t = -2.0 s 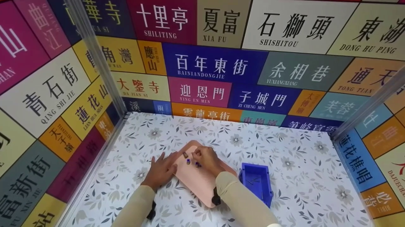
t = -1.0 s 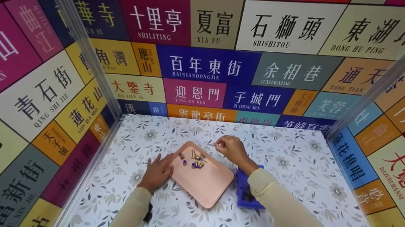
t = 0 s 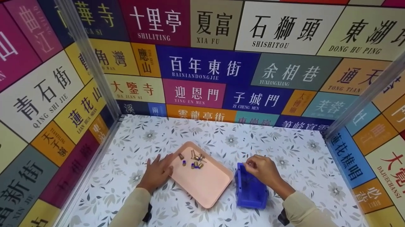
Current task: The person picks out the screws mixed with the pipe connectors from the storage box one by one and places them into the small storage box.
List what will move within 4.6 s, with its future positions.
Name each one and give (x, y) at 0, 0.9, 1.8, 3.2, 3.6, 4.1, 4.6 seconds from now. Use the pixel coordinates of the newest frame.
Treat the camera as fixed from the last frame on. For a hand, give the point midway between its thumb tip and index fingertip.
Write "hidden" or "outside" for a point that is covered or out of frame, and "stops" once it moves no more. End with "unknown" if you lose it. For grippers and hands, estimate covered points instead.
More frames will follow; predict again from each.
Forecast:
right hand: (250, 162) (253, 168) (255, 168) (231, 162) (213, 155) (204, 152) (197, 153)

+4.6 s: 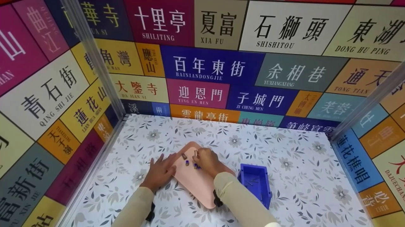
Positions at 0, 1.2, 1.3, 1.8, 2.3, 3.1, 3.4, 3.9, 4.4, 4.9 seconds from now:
small metal screw: (195, 153) (193, 156) (193, 156) (192, 156) (192, 156) (195, 153) (202, 148) (217, 148) (239, 156) (249, 165)
right hand: (200, 153) (199, 155) (199, 156) (198, 156) (198, 156) (201, 152) (205, 147) (222, 147) (243, 155) (254, 163)

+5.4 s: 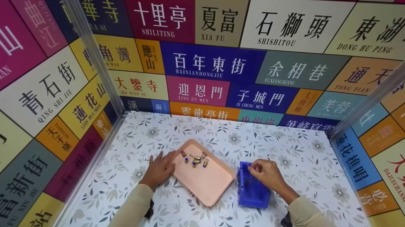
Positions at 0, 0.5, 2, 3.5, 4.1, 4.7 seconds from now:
right hand: (255, 166) (256, 167) (218, 150) (193, 149) (194, 153) (195, 153)

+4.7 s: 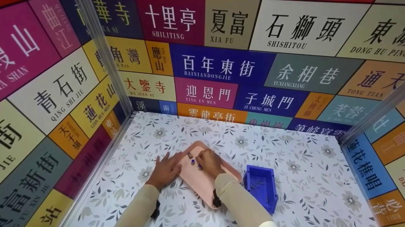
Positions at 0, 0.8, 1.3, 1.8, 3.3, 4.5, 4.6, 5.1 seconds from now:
small metal screw: hidden hidden (196, 156) (198, 154) (231, 153) (256, 170) (256, 171) hidden
right hand: (202, 155) (202, 155) (201, 153) (203, 152) (235, 152) (261, 169) stops

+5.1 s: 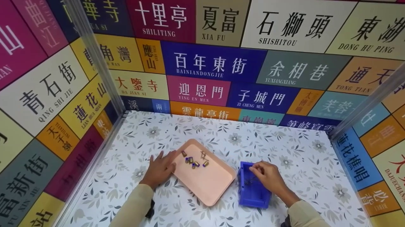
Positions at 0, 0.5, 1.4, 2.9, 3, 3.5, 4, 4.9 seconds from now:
right hand: (254, 166) (255, 167) (248, 165) (196, 151) (195, 151) (193, 159) stops

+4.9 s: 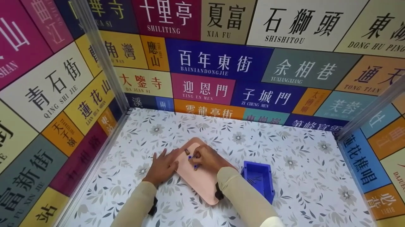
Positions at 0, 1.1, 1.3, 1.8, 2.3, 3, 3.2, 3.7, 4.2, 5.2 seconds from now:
small metal screw: (193, 156) (198, 152) (203, 149) (219, 145) (242, 153) (255, 165) (256, 167) (256, 169) (256, 169) hidden
right hand: (196, 157) (202, 150) (207, 147) (223, 143) (245, 151) (259, 164) (259, 166) (260, 168) stops

